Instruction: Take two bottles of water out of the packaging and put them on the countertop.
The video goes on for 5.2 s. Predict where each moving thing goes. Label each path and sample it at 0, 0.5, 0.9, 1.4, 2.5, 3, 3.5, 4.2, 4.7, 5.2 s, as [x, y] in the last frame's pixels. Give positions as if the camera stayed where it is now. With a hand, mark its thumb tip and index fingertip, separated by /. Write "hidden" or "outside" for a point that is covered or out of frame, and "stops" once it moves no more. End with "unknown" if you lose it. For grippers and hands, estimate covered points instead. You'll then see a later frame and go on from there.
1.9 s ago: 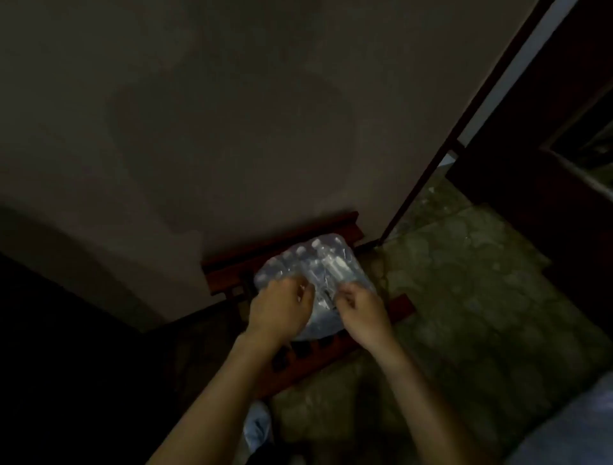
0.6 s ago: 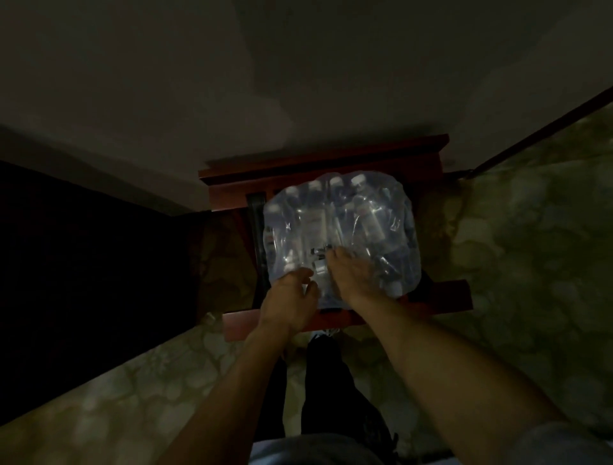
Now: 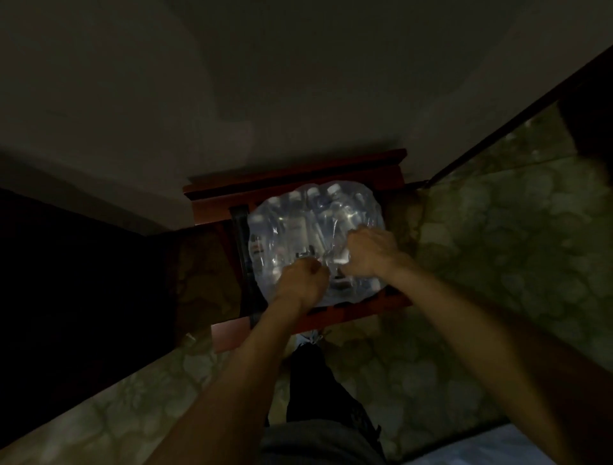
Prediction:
clear water bottle with white cap: [343, 254] [288, 225] [249, 251] [255, 263] [214, 190] hidden hidden hidden hidden hidden
left hand: [325, 263]/[327, 277] [297, 206]/[300, 219] [255, 241]/[254, 253] [260, 254]/[249, 262] [220, 182]/[249, 191] unknown
right hand: [335, 266]/[350, 252] [288, 236]/[305, 235] [303, 260]/[307, 265] [292, 244]/[299, 255] [297, 170]/[293, 195] unknown

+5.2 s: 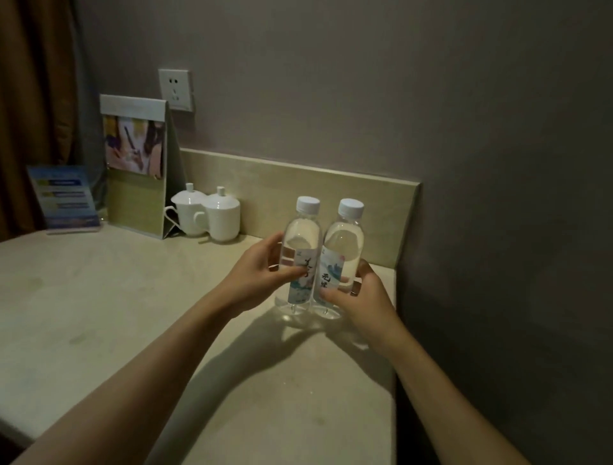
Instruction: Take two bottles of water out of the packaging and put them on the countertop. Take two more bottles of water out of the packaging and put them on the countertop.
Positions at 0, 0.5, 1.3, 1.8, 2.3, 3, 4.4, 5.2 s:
clear water bottle with white cap: [300, 259] [286, 244] [285, 241] [278, 228] [273, 219] stops
clear water bottle with white cap: [339, 261] [296, 240] [292, 236] [283, 225] [278, 215] stops
left hand: [306, 269]/[305, 236] [268, 240]/[270, 215] [265, 264]/[259, 244] [257, 247]/[245, 234] [251, 237]/[242, 227] [250, 232]/[245, 228] [256, 238]/[246, 241] [322, 237]/[324, 256]
right hand: [317, 290]/[333, 262] [282, 264]/[298, 239] [275, 260]/[296, 248] [266, 246]/[288, 240] [263, 236]/[286, 232] [264, 234]/[285, 230] [263, 239]/[278, 232] [356, 251]/[360, 250]

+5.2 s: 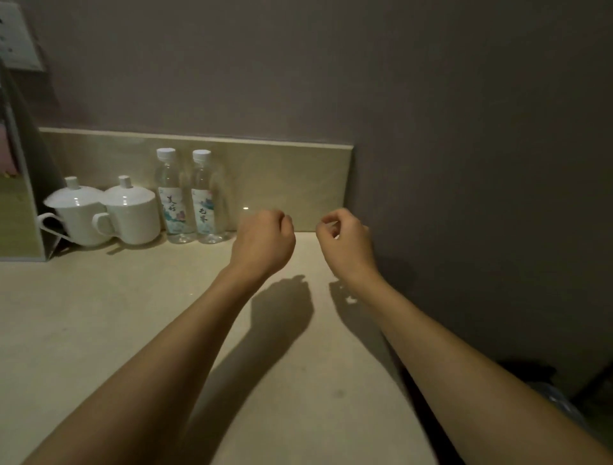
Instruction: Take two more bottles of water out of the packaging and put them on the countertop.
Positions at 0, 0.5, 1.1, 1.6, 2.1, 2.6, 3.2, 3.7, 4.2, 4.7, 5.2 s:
clear plastic-wrapped pack of water bottles: [556, 403] [556, 403] [556, 403] [556, 403] [556, 403] [566, 398] [549, 419] [539, 428] [524, 446] stops
clear water bottle with white cap: hidden hidden hidden hidden hidden hidden hidden hidden [507, 423] [511, 428] [541, 430]
clear water bottle with white cap: hidden hidden hidden hidden hidden hidden [529, 416] [539, 422] [581, 448] [584, 455] [592, 430]
left hand: [283, 215]/[287, 234] [528, 266]/[514, 279] [590, 355]/[579, 366] [568, 382]/[573, 394] [557, 417]/[556, 430] [560, 437]/[559, 449] [555, 451]/[532, 441] [549, 447]/[524, 439] [536, 442]/[498, 435] [526, 436]/[528, 448] [552, 412]/[543, 438]
right hand: [322, 222]/[322, 220] [544, 290]/[539, 286] outside [594, 395]/[608, 403] [561, 434]/[567, 443] [551, 425]/[549, 439] [540, 441]/[543, 427] [540, 433]/[544, 441] [580, 447]/[576, 450] [585, 450]/[581, 457] [567, 423]/[583, 436]

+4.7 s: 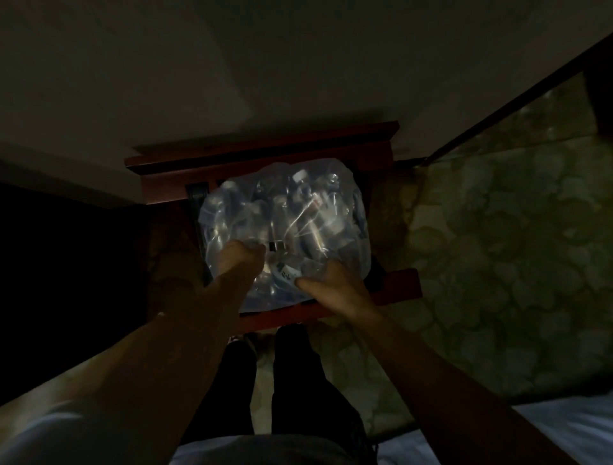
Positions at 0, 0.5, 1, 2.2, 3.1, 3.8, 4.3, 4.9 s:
clear water bottle with white cap: [243, 235] [247, 255] [195, 234] hidden hidden hidden hidden hidden
clear water bottle with white cap: [302, 275] [308, 260] [290, 240] hidden hidden hidden hidden hidden
left hand: [261, 243]/[258, 256] [271, 232]/[257, 257] [233, 201]/[205, 231] unknown
right hand: [294, 277]/[308, 269] [264, 258]/[295, 265] [247, 227]/[286, 220] unknown

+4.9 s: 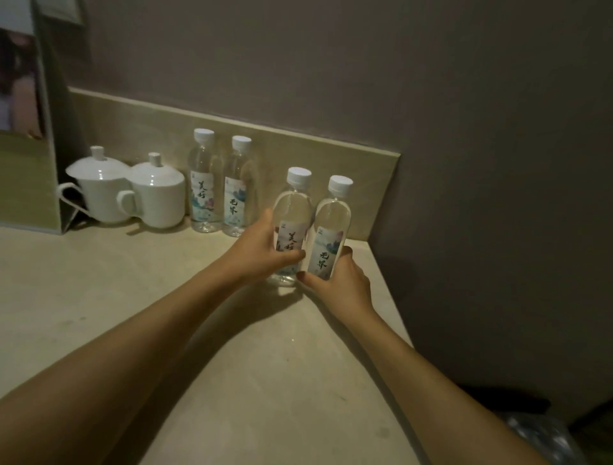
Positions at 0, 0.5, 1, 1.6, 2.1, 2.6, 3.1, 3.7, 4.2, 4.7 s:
clear water bottle with white cap: [290, 228] [286, 226] [270, 210] [270, 200] stops
clear water bottle with white cap: [329, 236] [324, 233] [304, 217] [302, 206] [302, 201] stops
left hand: [306, 252]/[293, 219] [295, 264]/[271, 237] [278, 242]/[253, 228] [275, 230]/[250, 217] [275, 226]/[251, 217] [276, 223]/[253, 216] [277, 223]/[255, 214] stops
right hand: [294, 272]/[327, 256] [303, 268]/[327, 255] [286, 248]/[309, 238] [285, 238]/[308, 227] [286, 231]/[307, 224] [287, 228]/[307, 222] stops

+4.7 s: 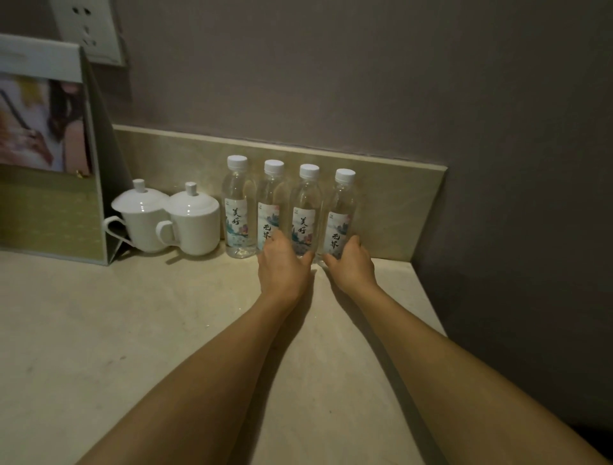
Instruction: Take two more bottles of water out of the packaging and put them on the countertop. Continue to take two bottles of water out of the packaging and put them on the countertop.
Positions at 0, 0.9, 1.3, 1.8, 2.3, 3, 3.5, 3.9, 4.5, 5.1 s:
left hand: [313, 247]/[291, 238] [526, 295]/[509, 316] outside outside outside outside outside outside outside outside
right hand: [324, 253]/[347, 243] [514, 313]/[516, 323] outside outside outside outside outside unknown

